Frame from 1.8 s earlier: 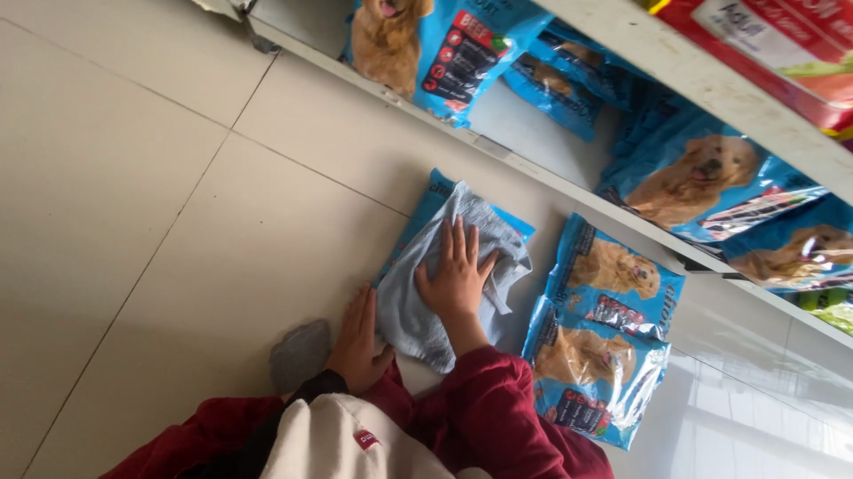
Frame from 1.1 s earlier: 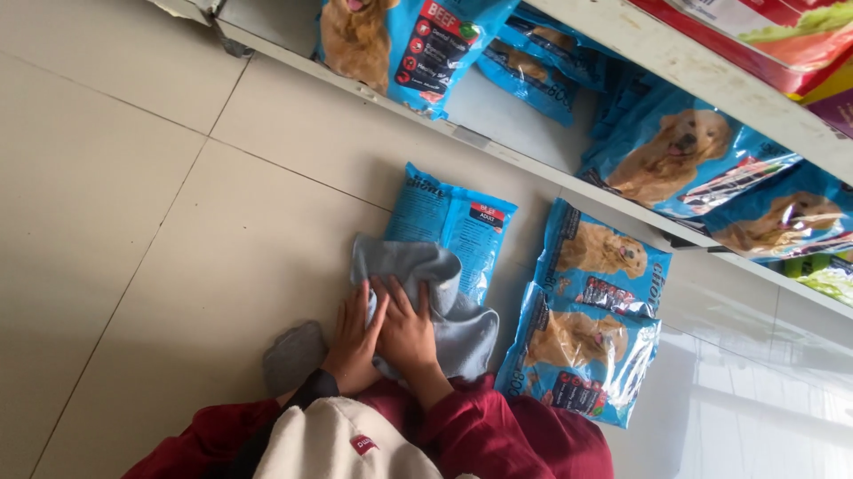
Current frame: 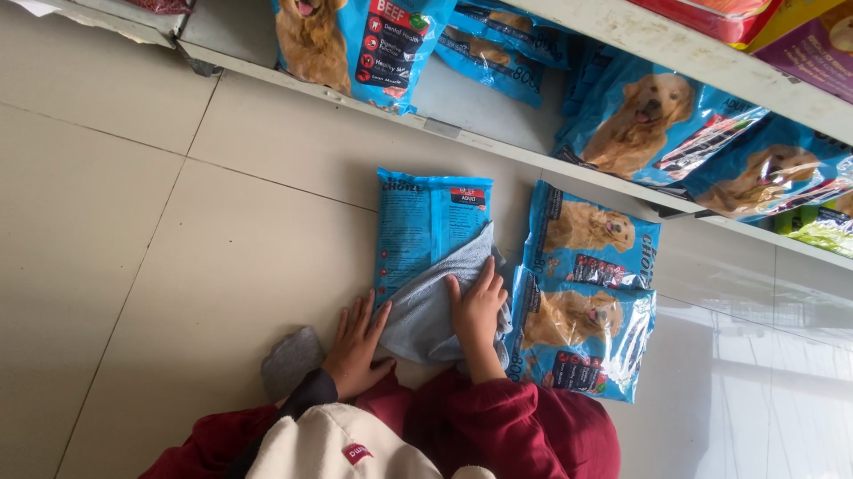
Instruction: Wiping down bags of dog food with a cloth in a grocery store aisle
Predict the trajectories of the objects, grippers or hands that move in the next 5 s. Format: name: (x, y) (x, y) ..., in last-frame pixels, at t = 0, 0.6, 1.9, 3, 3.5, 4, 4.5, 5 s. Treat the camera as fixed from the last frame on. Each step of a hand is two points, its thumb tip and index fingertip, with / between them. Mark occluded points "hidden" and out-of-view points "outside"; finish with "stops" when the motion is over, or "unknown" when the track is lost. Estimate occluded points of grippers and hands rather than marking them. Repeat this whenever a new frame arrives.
light blue-grey cloth: (443, 306) (448, 304) (454, 304) (434, 250) (449, 238) (434, 234) (429, 232) (428, 263)
left hand: (392, 361)/(387, 303) (388, 359)/(389, 305) (386, 355)/(403, 329) (390, 345)/(368, 301) (389, 347)/(370, 294) (388, 347)/(370, 296) (386, 349)/(370, 296) (371, 344)/(349, 300)
right hand: (447, 277)/(492, 260) (477, 273)/(488, 283) (407, 312)/(463, 276) (419, 214)/(444, 182) (461, 191)/(491, 188) (380, 209)/(418, 171) (375, 208)/(374, 180) (361, 275)/(364, 240)

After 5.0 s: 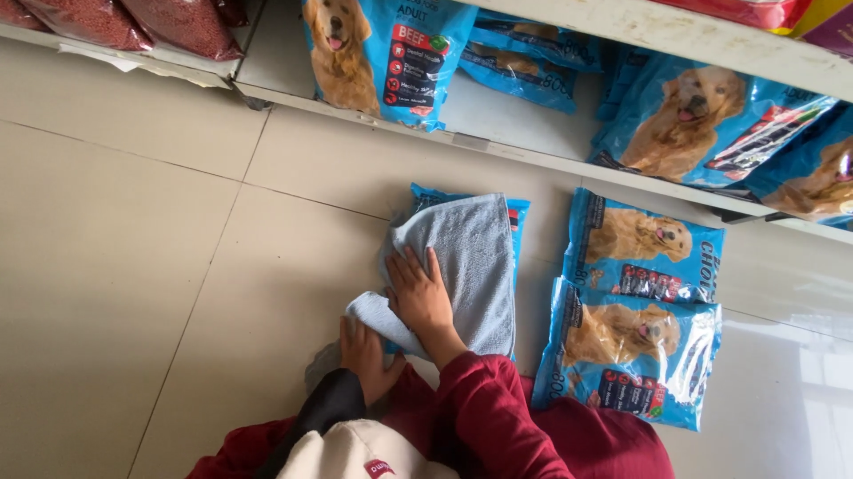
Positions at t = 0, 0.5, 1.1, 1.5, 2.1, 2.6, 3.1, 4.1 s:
light blue-grey cloth: (453, 275) (473, 326) (475, 335) (469, 345) (478, 356) (483, 356) (489, 358) (473, 281)
left hand: (401, 357)/(379, 313) (412, 374)/(415, 319) (402, 371)/(404, 313) (400, 364)/(389, 309) (403, 363)/(388, 309) (406, 358)/(389, 307) (405, 358)/(390, 306) (411, 378)/(415, 326)
right hand: (387, 289)/(390, 255) (424, 323)/(417, 290) (439, 324)/(501, 288) (470, 350)/(496, 297) (496, 351)/(489, 303) (498, 344)/(488, 302) (493, 337)/(493, 307) (450, 266)/(464, 234)

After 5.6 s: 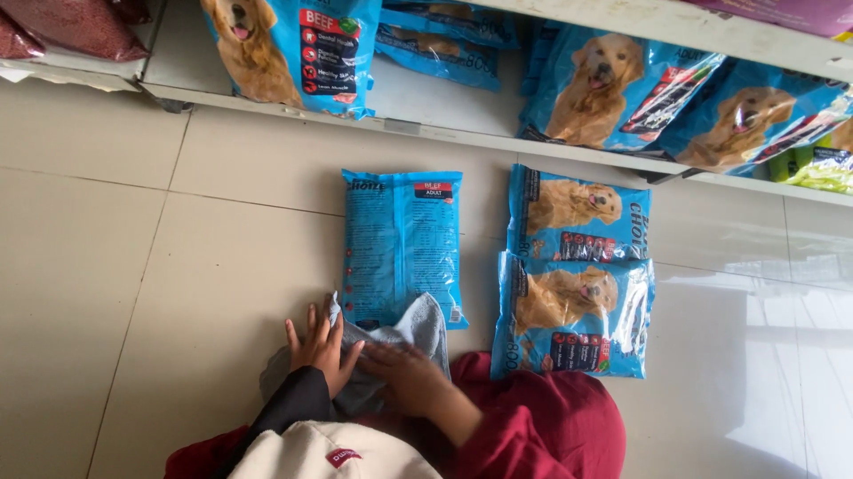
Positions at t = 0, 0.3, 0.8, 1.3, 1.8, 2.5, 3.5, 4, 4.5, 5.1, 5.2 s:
light blue-grey cloth: (389, 353) (390, 363) (389, 314) (402, 283) (399, 293) (341, 334) (410, 312) (395, 317) (385, 291) (394, 300) (396, 301)
blue dog food bag: (403, 249) (403, 249) (403, 249) (403, 249) (404, 262) (409, 304) (401, 301) (401, 297) (378, 296) (392, 303) (402, 302)
left hand: (360, 346)/(337, 314) (360, 343)/(332, 333) (358, 301)/(337, 283) (404, 374)/(401, 318) (402, 325)/(385, 279) (336, 295)/(374, 299) (385, 345)/(358, 345) (362, 294)/(352, 267) (375, 365)/(337, 386) (328, 344)/(324, 352) (324, 333)/(330, 337)
right hand: (378, 391)/(358, 355) (429, 367)/(429, 326) (447, 303)/(439, 286) (423, 299)/(455, 261) (426, 321)/(454, 325) (356, 403)/(359, 396) (386, 308)/(426, 258) (403, 333)/(433, 329) (434, 264)/(456, 235) (444, 267)/(456, 286) (451, 267)/(460, 280)

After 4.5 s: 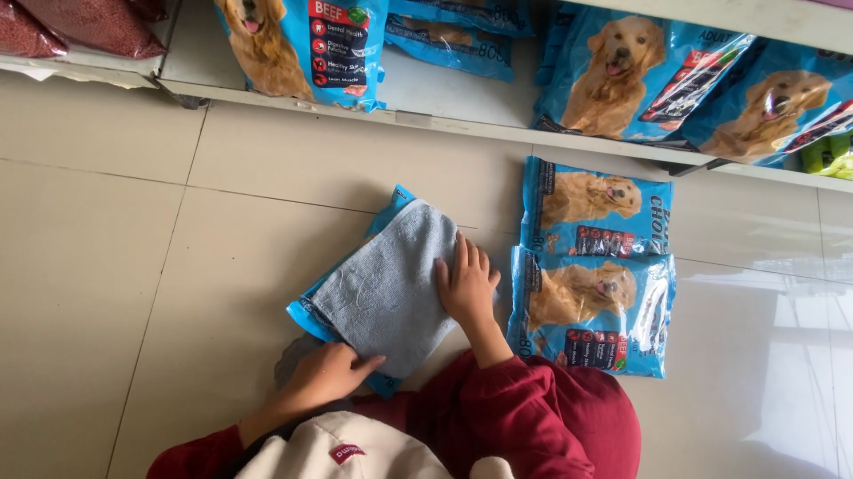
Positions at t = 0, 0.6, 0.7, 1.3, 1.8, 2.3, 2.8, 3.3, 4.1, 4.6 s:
light blue-grey cloth: (389, 289) (399, 297) (400, 298) (607, 237) (611, 231) (608, 270) (608, 274) (591, 246) (467, 135) (463, 145)
blue dog food bag: (380, 293) (396, 299) (406, 298) (621, 235) (623, 218) stops
left hand: (380, 362)/(342, 383) (334, 341)/(330, 349) (329, 330)/(336, 334) (541, 232)/(525, 224) (541, 243)/(524, 221) (522, 287)/(504, 282) (510, 326)/(501, 320) (535, 227)/(522, 178) (424, 42)/(429, 25) (430, 35)/(433, 37)
right hand: (438, 261)/(460, 232) (448, 264)/(460, 283) (454, 264)/(464, 278) (674, 246)/(681, 254) (681, 247)/(683, 246) (648, 309)/(664, 292) (643, 312)/(648, 304) (592, 226)/(614, 225) (492, 62)/(481, 17) (484, 64)/(480, 47)

